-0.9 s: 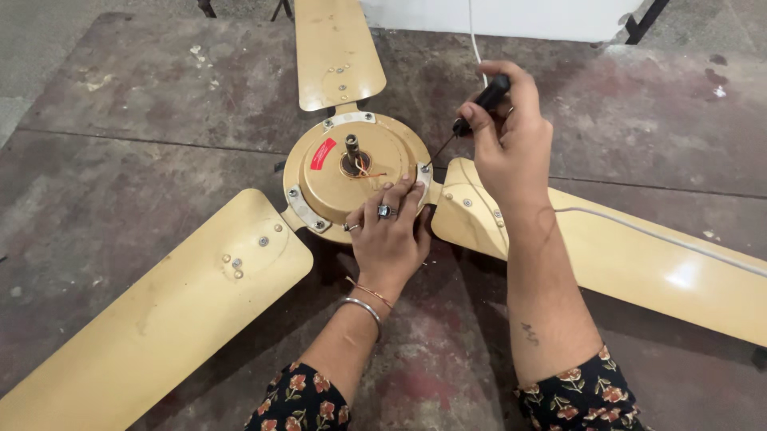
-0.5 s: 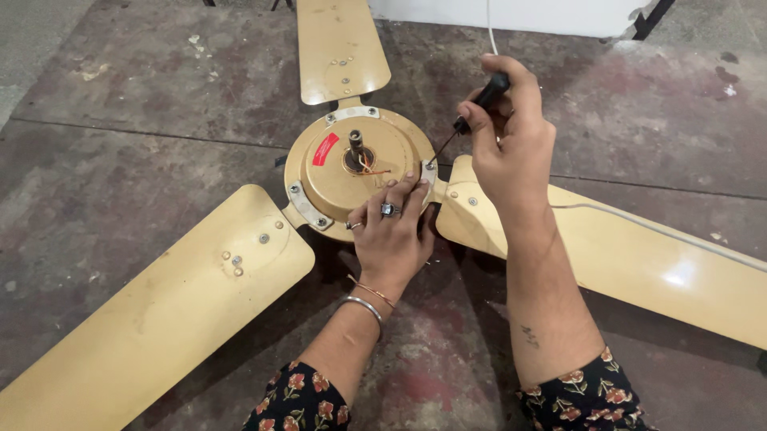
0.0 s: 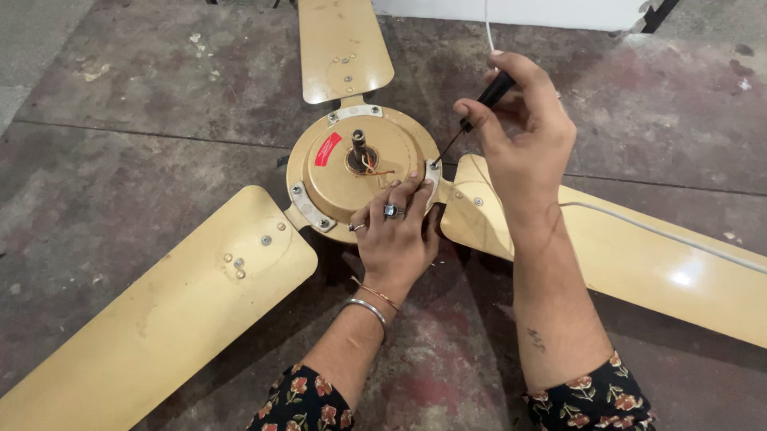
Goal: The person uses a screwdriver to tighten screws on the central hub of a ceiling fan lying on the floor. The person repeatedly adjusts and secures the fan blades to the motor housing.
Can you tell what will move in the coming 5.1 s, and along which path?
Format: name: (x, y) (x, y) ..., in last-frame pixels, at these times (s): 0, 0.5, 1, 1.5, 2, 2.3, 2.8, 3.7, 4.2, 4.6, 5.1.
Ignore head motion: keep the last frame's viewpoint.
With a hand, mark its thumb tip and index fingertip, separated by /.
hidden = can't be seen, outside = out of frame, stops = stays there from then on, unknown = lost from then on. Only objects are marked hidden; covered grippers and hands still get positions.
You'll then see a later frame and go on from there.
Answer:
black-handled screwdriver: (475, 114) (468, 127) (457, 125) (459, 127) (463, 126) (471, 118) (470, 120) (472, 122) (488, 106) (474, 120) (468, 120)
right hand: (463, 103)/(495, 61) (472, 106)/(472, 84) (451, 112)/(453, 75) (474, 110)/(463, 79) (474, 110)/(468, 76) (473, 108)/(488, 63) (473, 109)/(490, 59) (473, 109)/(485, 63) (485, 100)/(519, 71) (476, 109)/(490, 67) (461, 104)/(482, 67)

